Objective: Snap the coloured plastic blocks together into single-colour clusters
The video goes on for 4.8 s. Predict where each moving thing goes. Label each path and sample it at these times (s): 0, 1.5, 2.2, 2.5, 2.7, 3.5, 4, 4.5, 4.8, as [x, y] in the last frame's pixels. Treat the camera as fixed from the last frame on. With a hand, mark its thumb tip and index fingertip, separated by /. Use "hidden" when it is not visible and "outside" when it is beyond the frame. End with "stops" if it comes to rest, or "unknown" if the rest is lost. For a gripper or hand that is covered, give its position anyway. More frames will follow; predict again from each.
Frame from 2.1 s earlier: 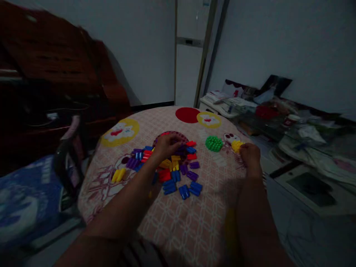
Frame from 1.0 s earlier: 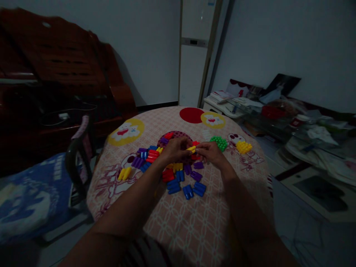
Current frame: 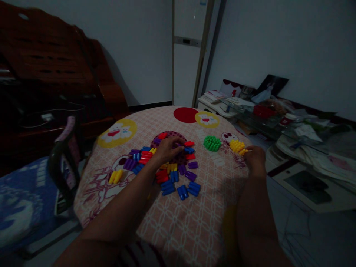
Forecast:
yellow block: hidden [161, 166] [240, 144] [236, 147] [237, 146] hidden hidden hidden hidden
yellow block: hidden [144, 194] [144, 194] [144, 194] [144, 194] [141, 196] [231, 158] [238, 155] [241, 153]
left hand: [183, 148]/[184, 145] [150, 110]/[151, 112] [178, 123]/[177, 122] [179, 126]/[180, 125] [175, 124]/[175, 123] [142, 153]/[145, 152] [143, 162]/[146, 159] stops
right hand: [246, 153]/[244, 150] [163, 169]/[157, 164] [241, 147]/[241, 142] [238, 150]/[235, 144] [240, 149]/[237, 143] [147, 199]/[148, 194] [232, 160]/[231, 156] unknown

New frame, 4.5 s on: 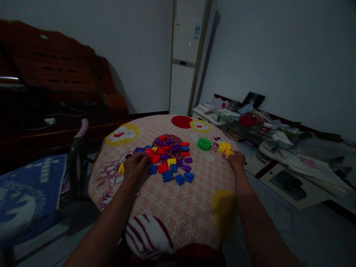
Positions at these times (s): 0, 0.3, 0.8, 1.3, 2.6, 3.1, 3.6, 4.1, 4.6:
yellow block: [155, 148] [155, 148] [155, 148] [155, 148] [195, 150] hidden hidden hidden hidden
yellow block: [171, 162] [171, 162] [171, 162] [171, 162] [171, 162] [171, 162] [171, 162] [173, 158] [174, 155]
left hand: [147, 157]/[148, 157] [147, 157]/[148, 157] [147, 158]/[148, 158] [152, 152]/[153, 150] [182, 153]/[182, 151] [178, 151]/[177, 150] [173, 152]/[174, 149] [174, 161]/[173, 160] [175, 150]/[173, 149]

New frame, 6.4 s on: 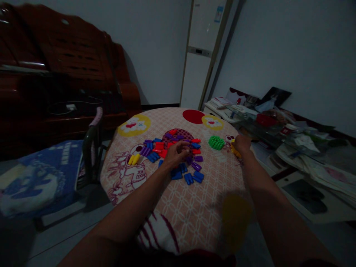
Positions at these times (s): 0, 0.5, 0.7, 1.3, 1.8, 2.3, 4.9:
yellow block: [134, 159] [134, 159] [145, 156] [182, 145] [219, 151] [232, 145] hidden
left hand: [190, 151]/[189, 146] [178, 148]/[179, 143] [158, 149]/[156, 144] [182, 146]/[181, 142] [203, 161]/[204, 154] [200, 162]/[202, 156] unknown
right hand: [234, 143]/[236, 140] [226, 142]/[227, 144] [219, 151]/[218, 154] [202, 155]/[200, 158] [220, 151]/[220, 153] [232, 149]/[234, 147] [250, 143]/[241, 143]

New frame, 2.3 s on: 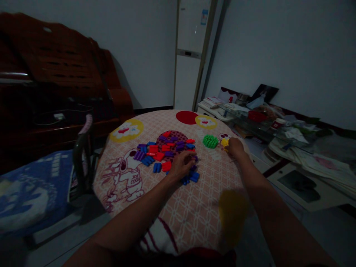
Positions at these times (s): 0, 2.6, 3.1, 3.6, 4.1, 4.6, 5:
blue block: [195, 177] [195, 177] [195, 177] [195, 177] [195, 177] [179, 164] [178, 164]
right hand: [226, 147]/[228, 144] [243, 139]/[235, 140] [241, 139]/[233, 140] [246, 141]/[239, 145] [232, 161]/[227, 160] [214, 169]/[212, 164] [204, 168]/[202, 161]

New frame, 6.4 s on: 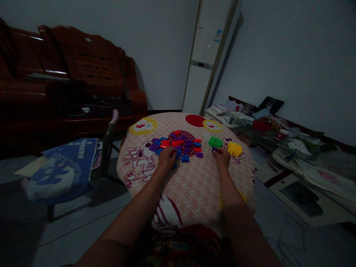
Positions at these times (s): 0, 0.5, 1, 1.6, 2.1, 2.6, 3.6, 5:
purple block: [199, 154] [199, 154] [205, 156] [207, 154] [219, 150] [217, 154] [215, 153] hidden
left hand: [174, 154]/[178, 151] [193, 156]/[196, 153] [204, 160]/[204, 155] [206, 153]/[205, 155] [199, 151]/[202, 146] unknown
right hand: [214, 151]/[214, 150] [218, 154]/[217, 150] [222, 154]/[220, 152] [209, 156]/[207, 151] [217, 152]/[217, 153] [216, 155]/[216, 154] [219, 156]/[219, 152] [218, 157]/[215, 154]

